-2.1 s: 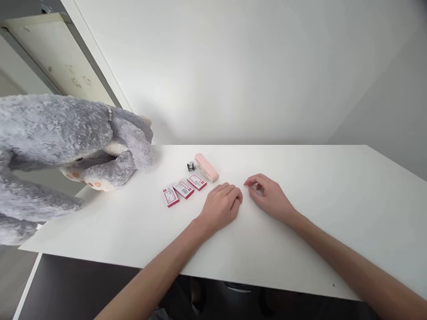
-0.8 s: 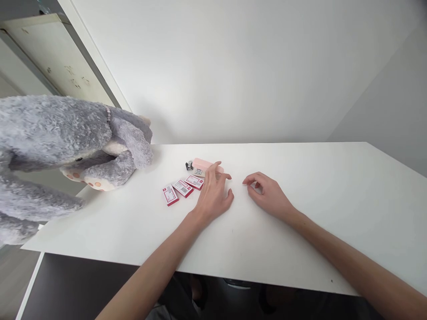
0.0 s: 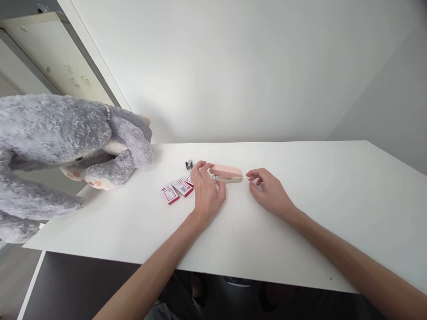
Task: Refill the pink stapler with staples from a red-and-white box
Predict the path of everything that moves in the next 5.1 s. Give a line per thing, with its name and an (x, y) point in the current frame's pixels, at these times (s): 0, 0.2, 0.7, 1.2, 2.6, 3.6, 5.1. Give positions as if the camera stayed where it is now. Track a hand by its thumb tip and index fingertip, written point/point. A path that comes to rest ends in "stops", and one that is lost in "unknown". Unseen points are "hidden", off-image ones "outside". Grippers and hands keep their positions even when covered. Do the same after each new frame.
pink stapler: (226, 173) (228, 173) (241, 181) (244, 185) (247, 185) (248, 186) (250, 183)
left hand: (216, 181)/(214, 166) (216, 179)/(213, 166) (230, 183)/(228, 173) (235, 188)/(234, 178) (245, 191)/(240, 192) (245, 194)/(240, 193) (235, 188)/(234, 182)
right hand: (253, 184)/(247, 178) (253, 184)/(247, 178) (248, 185)/(245, 168) (244, 192)/(239, 180) (242, 188)/(243, 180) (247, 187)/(246, 178) (275, 166)/(272, 167)

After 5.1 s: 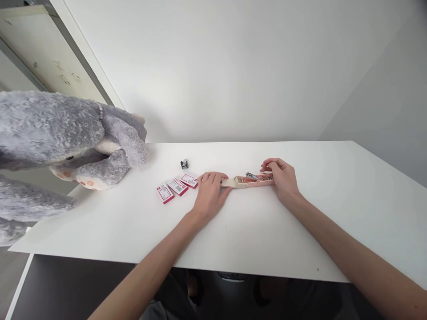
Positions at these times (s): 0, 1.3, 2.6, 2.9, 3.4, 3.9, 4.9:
red-and-white staple box: (189, 181) (198, 176) (227, 212) (215, 205) (217, 203) (217, 201) (207, 197)
left hand: (229, 187)/(229, 181) (200, 187)/(195, 169) (225, 218)/(212, 207) (211, 212)/(203, 205) (214, 212)/(207, 209) (212, 211)/(208, 210) (205, 206)/(189, 193)
right hand: (268, 165)/(265, 166) (254, 173)/(248, 175) (230, 212)/(228, 202) (233, 196)/(227, 195) (229, 203)/(231, 206) (228, 207)/(224, 206) (232, 192)/(228, 196)

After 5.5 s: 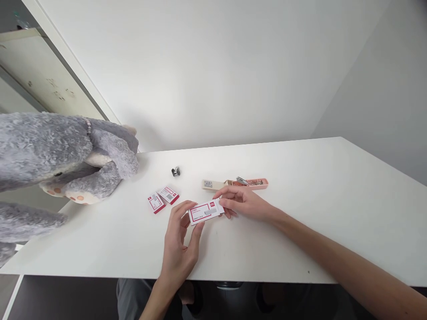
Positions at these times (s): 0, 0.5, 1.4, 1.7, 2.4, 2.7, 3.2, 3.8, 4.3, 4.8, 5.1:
pink stapler: (235, 184) (235, 184) (235, 184) (235, 184) (222, 183) (224, 183) (225, 182) (233, 184) stops
red-and-white staple box: (204, 212) (188, 203) (172, 198) stops
strip of metal staples: (219, 211) (219, 211) (219, 211) (219, 206) (225, 188) (225, 188) (224, 189) hidden hidden hidden hidden
left hand: (198, 222)/(197, 205) (188, 211)/(179, 202) (200, 185)/(199, 178) (206, 174)/(206, 171) (217, 189)/(218, 191) (219, 191)/(221, 196) (218, 189)/(221, 190) (207, 179)/(204, 177) stops
right hand: (219, 202)/(212, 203) (220, 200)/(215, 195) (222, 218)/(217, 207) (220, 211)/(220, 209) (227, 190)/(223, 186) (224, 197)/(220, 188) (226, 192)/(224, 189) (245, 175)/(244, 175) (243, 181)/(245, 181) stops

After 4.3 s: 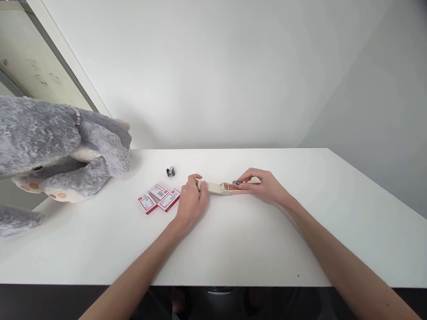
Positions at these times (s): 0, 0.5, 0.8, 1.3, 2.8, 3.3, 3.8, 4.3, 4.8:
pink stapler: (229, 188) (229, 188) (228, 189) (229, 187) (219, 176) (232, 179) (228, 186) stops
left hand: (203, 182)/(202, 180) (204, 182)/(202, 180) (204, 182)/(203, 179) (204, 182)/(203, 180) (191, 176)/(193, 176) (212, 183)/(207, 174) (222, 190)/(218, 182) (223, 195)/(221, 186) (223, 194)/(218, 178)
right hand: (240, 185)/(241, 185) (239, 187)/(241, 186) (238, 186)/(240, 184) (236, 189)/(238, 182) (242, 182)/(235, 171) (245, 170)/(244, 169) (234, 183)/(232, 176) (232, 190)/(230, 185) (231, 187)/(231, 181)

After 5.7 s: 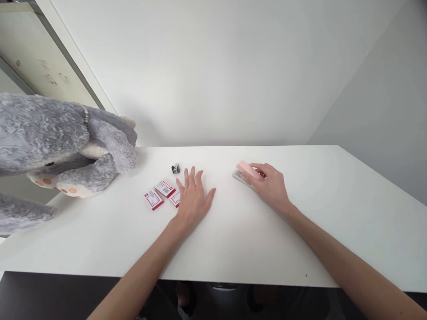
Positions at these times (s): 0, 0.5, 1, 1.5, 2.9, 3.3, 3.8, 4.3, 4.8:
red-and-white staple box: (176, 198) (208, 195) (207, 193) (215, 198) (212, 196) (217, 199) (218, 200) (223, 197) (228, 194)
left hand: (213, 189)/(204, 173) (214, 190)/(214, 175) (215, 192)/(210, 177) (224, 200)/(222, 182) (223, 194)/(210, 178) (214, 193)/(215, 181) (208, 187)/(208, 194) (219, 193)/(217, 198) (231, 204)/(226, 196)
right hand: (245, 173)/(247, 168) (244, 174)/(246, 169) (244, 174)/(247, 169) (244, 174)/(247, 169) (244, 175)/(245, 169) (244, 172)/(244, 167) (245, 171)/(244, 167) (244, 171)/(243, 168) (245, 168)/(241, 161)

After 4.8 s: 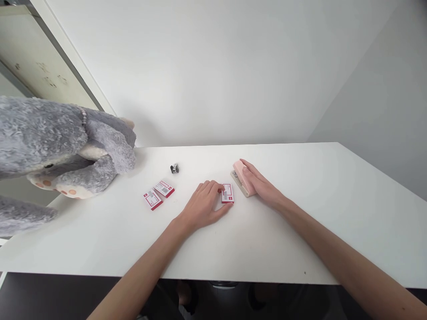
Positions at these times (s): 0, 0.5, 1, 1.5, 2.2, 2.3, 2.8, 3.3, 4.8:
red-and-white staple box: (227, 193) (230, 193) (234, 192) (227, 183) (228, 190) (229, 192) (235, 196) stops
red-and-white staple box: (164, 188) (164, 188) (164, 188) (164, 188) (164, 188) (164, 188) (164, 188) (163, 188) (221, 176)
red-and-white staple box: (153, 199) (153, 199) (153, 199) (153, 199) (153, 199) (153, 199) (153, 199) (153, 199) (212, 191)
left hand: (230, 203)/(224, 195) (232, 203)/(229, 195) (232, 204)/(230, 191) (228, 195)/(226, 177) (231, 201)/(227, 183) (232, 203)/(228, 184) (218, 186)/(211, 172) (197, 183)/(183, 173) (216, 188)/(213, 174)

